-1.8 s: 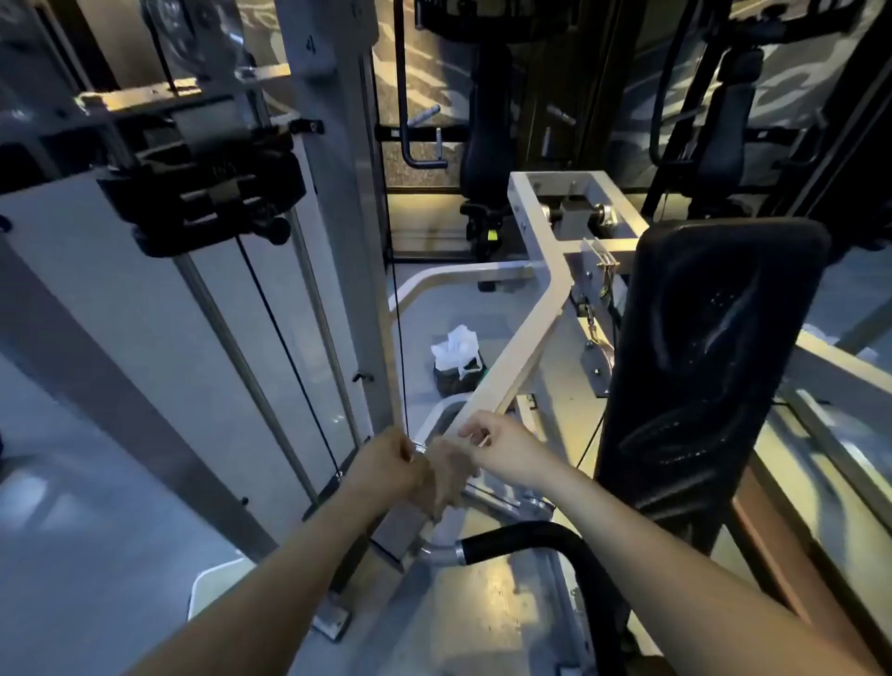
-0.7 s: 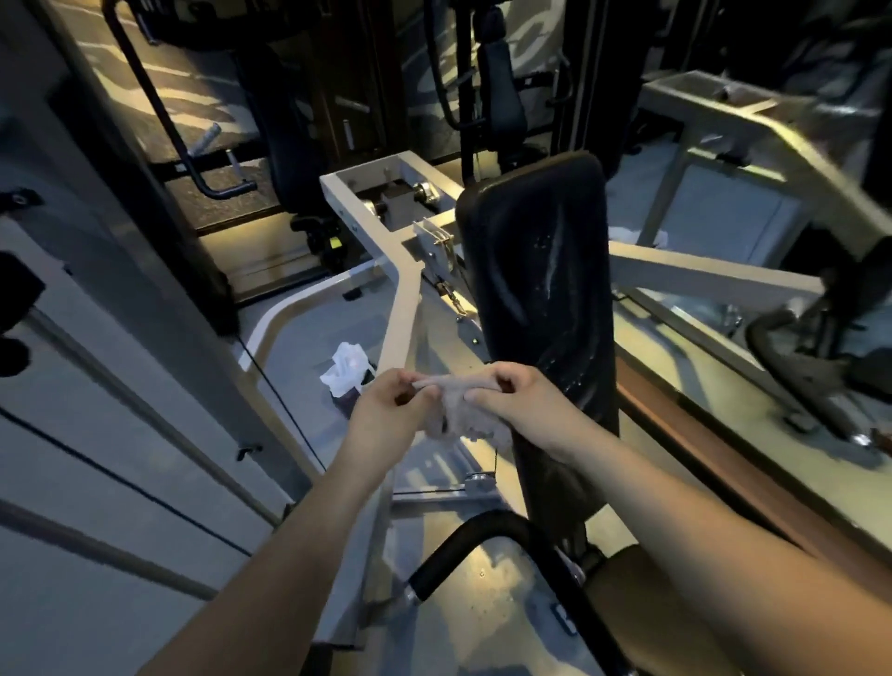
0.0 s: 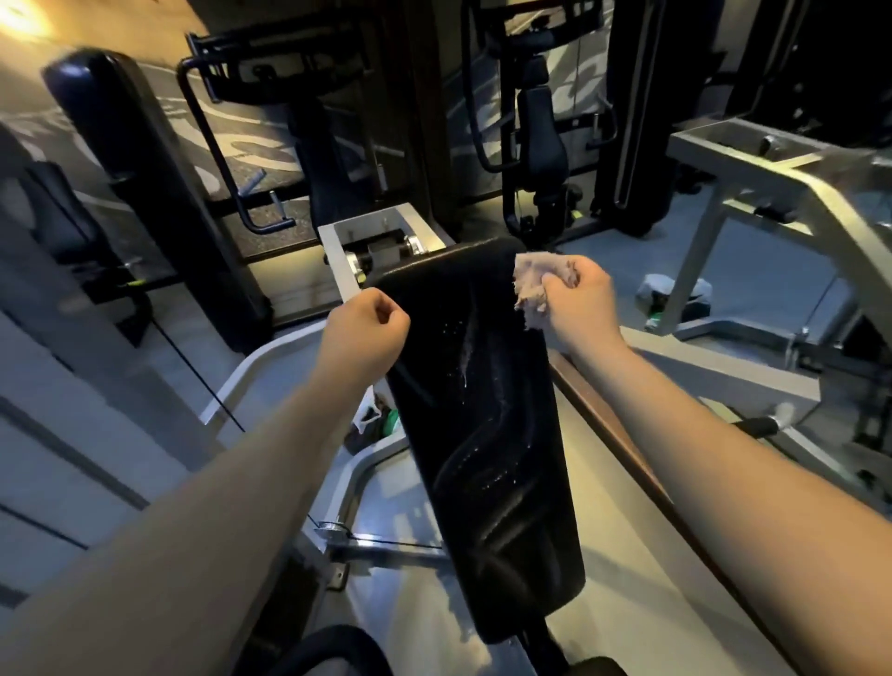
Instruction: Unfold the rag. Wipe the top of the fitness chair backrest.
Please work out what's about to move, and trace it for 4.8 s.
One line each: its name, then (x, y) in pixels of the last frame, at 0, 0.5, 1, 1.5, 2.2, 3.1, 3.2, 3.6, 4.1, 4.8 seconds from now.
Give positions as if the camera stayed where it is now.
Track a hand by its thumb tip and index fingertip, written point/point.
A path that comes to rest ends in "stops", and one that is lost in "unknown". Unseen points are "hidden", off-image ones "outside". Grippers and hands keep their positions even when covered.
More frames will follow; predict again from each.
small pale pink rag: (535, 283) (494, 246) (483, 248) (450, 252) (435, 258) (455, 244) (475, 248) (492, 239) (527, 281) (527, 287)
left hand: (397, 309)/(399, 319) (373, 258)/(378, 271) (360, 264)/(376, 278) stops
right hand: (553, 286)/(540, 277) (502, 260)/(499, 249) (487, 242)/(489, 255) (456, 248)/(463, 264) (441, 254)/(447, 268) (468, 250)/(458, 252) (478, 238)/(470, 248) (490, 222)/(477, 235) (536, 267)/(529, 285) (542, 272)/(525, 290)

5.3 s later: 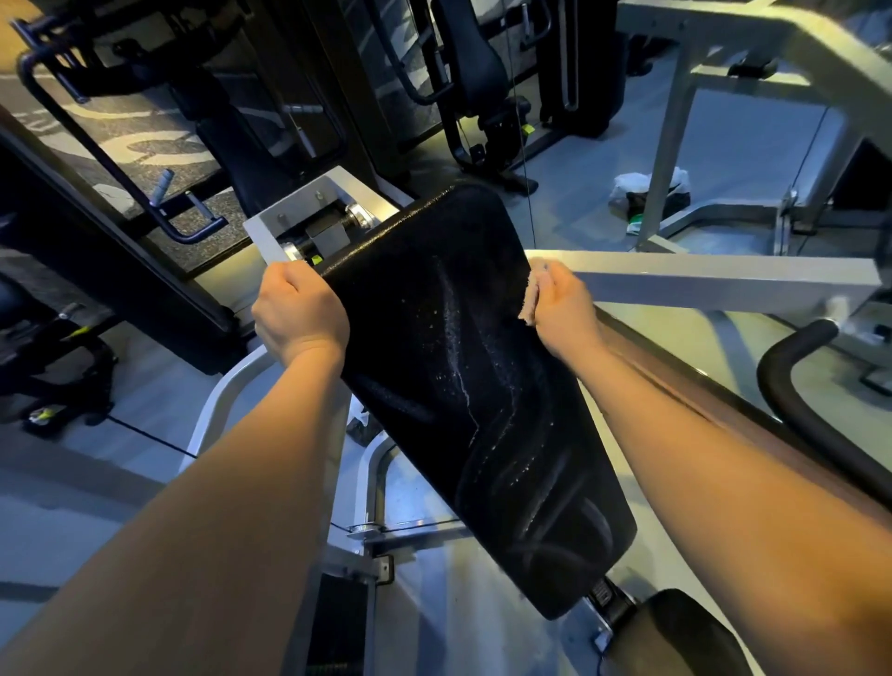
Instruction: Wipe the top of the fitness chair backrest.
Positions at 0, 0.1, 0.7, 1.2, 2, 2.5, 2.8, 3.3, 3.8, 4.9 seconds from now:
small pale pink rag: (531, 293) (543, 317) (538, 303) (500, 255) (449, 232) (451, 202) (389, 244) (446, 205) (459, 202) (441, 323)
right hand: (547, 275)/(528, 286) (558, 296)/(540, 302) (548, 284)/(529, 312) (510, 253)/(517, 211) (480, 255)/(458, 216) (474, 232)/(453, 213) (415, 266)/(393, 246) (457, 201)/(436, 175) (471, 223)/(458, 198) (458, 346)/(441, 326)

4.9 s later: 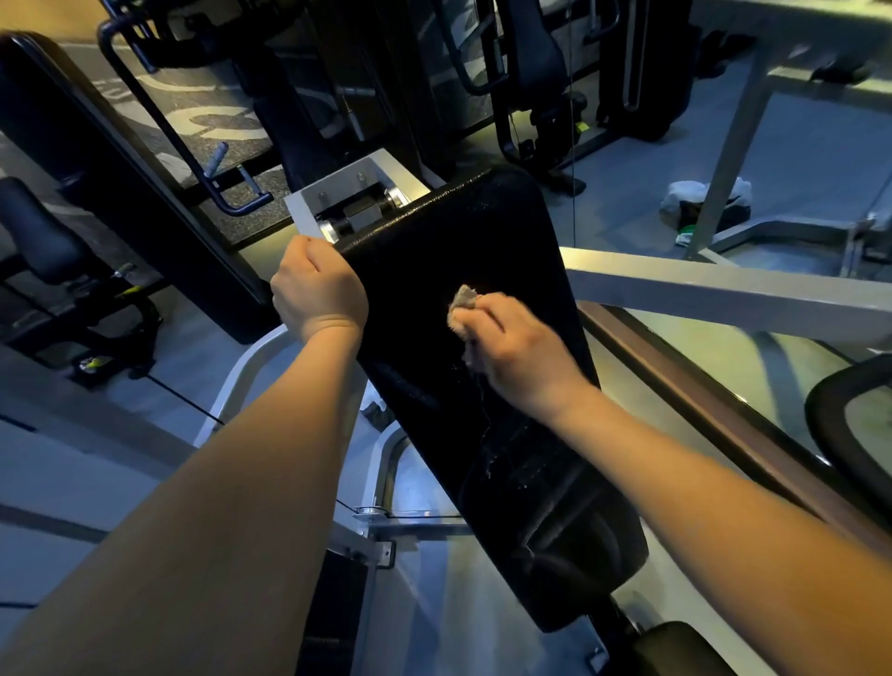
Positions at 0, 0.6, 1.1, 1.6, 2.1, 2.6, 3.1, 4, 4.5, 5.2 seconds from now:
small pale pink rag: (463, 312) (524, 205) (545, 266) (518, 317) (465, 360) (384, 381) (371, 372) (386, 292) (425, 218) (316, 249)
left hand: (302, 251)/(329, 261) (305, 250)/(330, 264) (305, 252)/(330, 262) (314, 249)/(328, 273) (312, 246)/(335, 258) (315, 247)/(352, 228) (325, 243)/(356, 229) (323, 243)/(355, 234) (326, 244)/(360, 237) (318, 282)/(328, 289)
right hand: (478, 339)/(463, 316) (542, 236)/(525, 204) (538, 296)/(548, 262) (523, 325)/(543, 298) (466, 372)/(481, 355) (398, 394)/(395, 374) (379, 384)/(376, 358) (396, 289)/(394, 265) (439, 225)/(435, 205) (325, 249)/(319, 245)

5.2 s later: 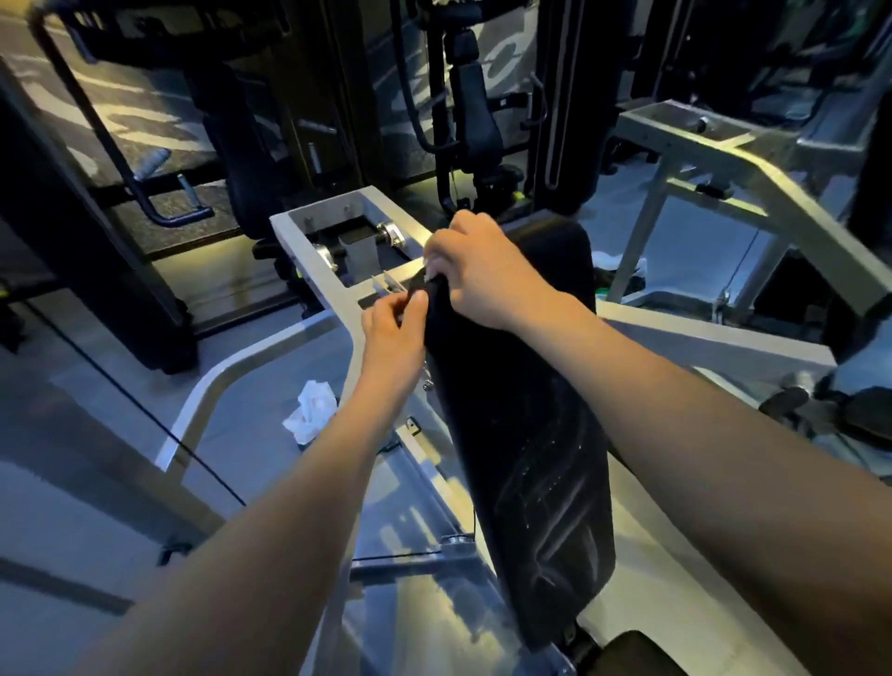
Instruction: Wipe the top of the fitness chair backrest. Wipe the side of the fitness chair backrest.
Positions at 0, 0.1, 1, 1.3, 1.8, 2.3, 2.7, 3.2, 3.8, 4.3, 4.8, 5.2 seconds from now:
small pale pink rag: (433, 266) (439, 262) (455, 252) (440, 310) (411, 322) (409, 328) (430, 354) (432, 286) (430, 304) (435, 373) (446, 448) (419, 283)
left hand: (425, 296)/(426, 303) (443, 332)/(416, 317) (450, 360)/(442, 356) (454, 361)/(441, 357) (354, 376)/(380, 370) (404, 344)/(419, 344) (380, 325)/(380, 335) (392, 285)/(395, 268) (417, 288)/(419, 271) (420, 376)/(416, 350) (428, 447)/(441, 459) (390, 280)/(382, 260)
right hand: (445, 267)/(433, 263) (455, 260)/(441, 261) (461, 246)/(448, 243) (461, 335)/(440, 311) (441, 321)/(419, 312) (419, 331)/(399, 311) (451, 315)/(442, 315) (453, 261)/(454, 255) (439, 313)/(439, 304) (454, 388)/(444, 362) (459, 466)/(459, 443) (459, 289)/(445, 261)

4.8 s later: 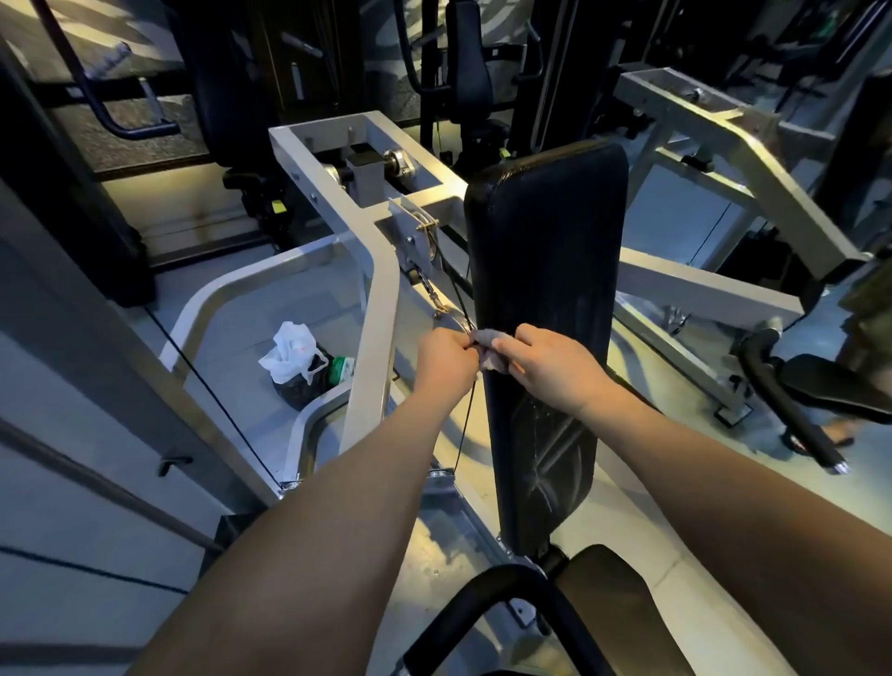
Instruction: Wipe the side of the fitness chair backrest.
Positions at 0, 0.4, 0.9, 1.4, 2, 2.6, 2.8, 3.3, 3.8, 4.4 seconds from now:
small pale pink rag: (489, 348) (494, 175) (473, 296) (489, 376) (509, 190) (507, 368) (516, 379) (540, 369) (543, 365) (554, 184)
left hand: (471, 348)/(481, 360) (465, 170)/(461, 146) (456, 313)/(460, 312) (477, 388)/(476, 371) (481, 180)/(473, 159) (483, 373)/(491, 373) (503, 387)/(506, 377) (527, 355)/(541, 366) (537, 343)/(526, 348) (495, 225)/(489, 185)
right hand: (506, 360)/(501, 344) (534, 183)/(523, 154) (498, 314)/(485, 304) (528, 389)/(508, 372) (546, 187)/(551, 184) (538, 380)/(533, 365) (540, 373)/(542, 370) (533, 387)/(533, 378) (556, 349)/(553, 343) (565, 198)/(568, 160)

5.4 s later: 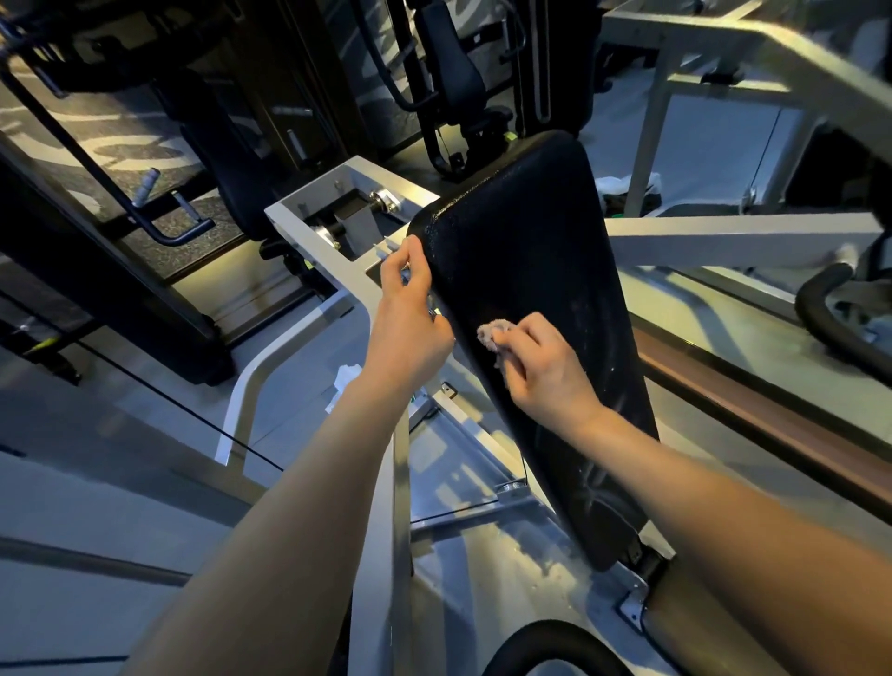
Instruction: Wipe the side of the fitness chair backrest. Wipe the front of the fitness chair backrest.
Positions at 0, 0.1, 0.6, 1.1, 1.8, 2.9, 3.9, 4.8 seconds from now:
small pale pink rag: (495, 339) (478, 285) (473, 294) (496, 366) (529, 319) (567, 321) (594, 287) (616, 270)
left hand: (433, 321)/(421, 240) (428, 324)/(422, 241) (414, 336)/(422, 246) (424, 325)/(420, 242) (491, 311)/(416, 239) (490, 297)/(502, 244) (534, 273)/(543, 229) (536, 268)/(541, 226)
right hand: (514, 353)/(499, 339) (500, 297)/(478, 276) (496, 311)/(472, 290) (516, 386)/(498, 369) (551, 333)/(528, 313) (584, 319)/(573, 311) (605, 286)/(602, 296) (627, 262)/(615, 281)

